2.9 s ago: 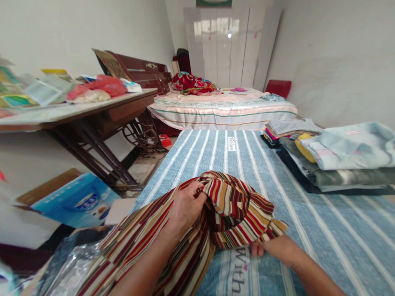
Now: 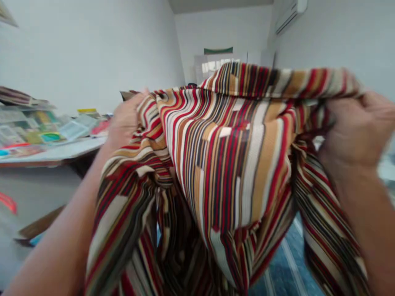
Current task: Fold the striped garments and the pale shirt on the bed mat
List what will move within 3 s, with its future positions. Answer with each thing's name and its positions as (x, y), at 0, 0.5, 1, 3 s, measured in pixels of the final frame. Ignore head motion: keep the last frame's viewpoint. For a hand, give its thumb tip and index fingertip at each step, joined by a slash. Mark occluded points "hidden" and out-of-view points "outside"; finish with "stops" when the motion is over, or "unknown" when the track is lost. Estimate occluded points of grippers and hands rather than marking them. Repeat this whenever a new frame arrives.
red and tan striped shirt: (225, 181) (222, 203) (221, 208) (217, 204)
right hand: (328, 98)/(321, 108) (254, 192)/(252, 191) (256, 208)/(254, 207) (210, 268)/(209, 238)

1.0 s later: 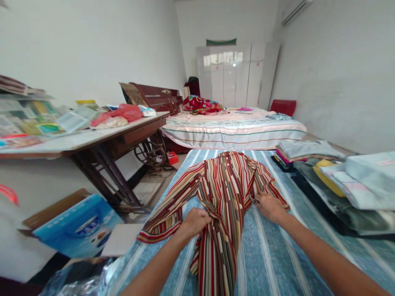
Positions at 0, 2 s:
left hand: (210, 219)/(205, 226) (183, 232)/(186, 226)
right hand: (258, 204)/(256, 203) (212, 263)/(211, 234)

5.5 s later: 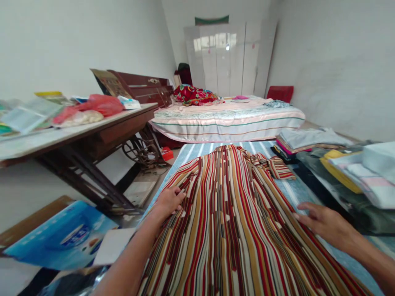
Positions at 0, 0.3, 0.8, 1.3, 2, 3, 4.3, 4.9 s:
red and tan striped shirt: (225, 222) (224, 201) (226, 195) (229, 200) (233, 212) (236, 199) (239, 209) (240, 210)
left hand: (184, 195)/(183, 197) (194, 166)/(186, 168) (190, 155)/(188, 156) (200, 164)/(197, 155) outside/(200, 281) (230, 293)/(238, 276) outside (248, 295)/outside
right hand: (296, 213)/(296, 211) (258, 161)/(261, 157) (255, 153)/(257, 150) unknown

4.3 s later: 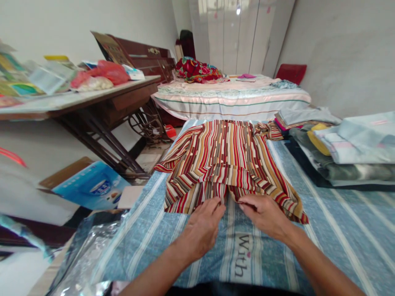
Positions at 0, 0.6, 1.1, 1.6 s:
left hand: (213, 222)/(226, 211) (229, 210)/(228, 214) (227, 222)/(228, 228) (226, 222)/(225, 228)
right hand: (243, 205)/(242, 213) (249, 193)/(246, 198) (236, 216)/(236, 222) (235, 224)/(234, 225)

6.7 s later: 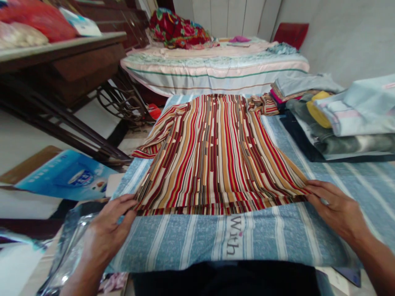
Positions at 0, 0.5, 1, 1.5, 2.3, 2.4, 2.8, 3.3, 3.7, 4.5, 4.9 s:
left hand: (134, 212)/(137, 205) (141, 213)/(141, 206) (152, 216)/(158, 207) (158, 216)/(160, 210) (222, 214)/(224, 218) (222, 215)/(224, 218) (227, 217)/(225, 216) (224, 209)/(223, 216) (220, 208)/(226, 212) (223, 208)/(226, 214) (223, 214)/(223, 220)
right hand: (308, 195)/(303, 190) (307, 198)/(301, 190) (297, 201)/(291, 195) (298, 205)/(291, 198) (298, 205)/(291, 198) (298, 205)/(291, 198) (297, 203)/(290, 197) (242, 216)/(234, 212) (238, 211)/(229, 208) (232, 216)/(224, 214) (234, 220)/(226, 217)

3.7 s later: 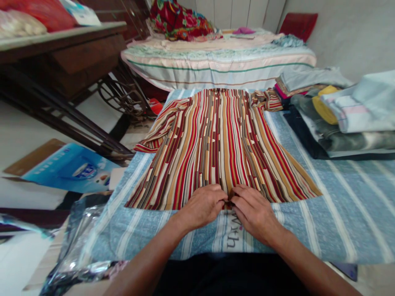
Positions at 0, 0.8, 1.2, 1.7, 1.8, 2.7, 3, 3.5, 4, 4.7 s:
left hand: (221, 202)/(226, 206) (224, 203)/(227, 209) (223, 208)/(224, 214) (223, 210)/(224, 213) (223, 209)/(224, 212) (219, 201)/(224, 208) (218, 199)/(222, 205) (221, 197)/(223, 203) (224, 197)/(222, 203) (225, 198)/(222, 202)
right hand: (238, 205)/(230, 202) (232, 210)/(225, 208) (234, 214)/(226, 211) (238, 208)/(231, 204) (237, 208)/(229, 202) (245, 203)/(240, 194) (304, 190)/(296, 178) (313, 190)/(307, 179) (311, 195)/(301, 184) (256, 242)/(248, 224)

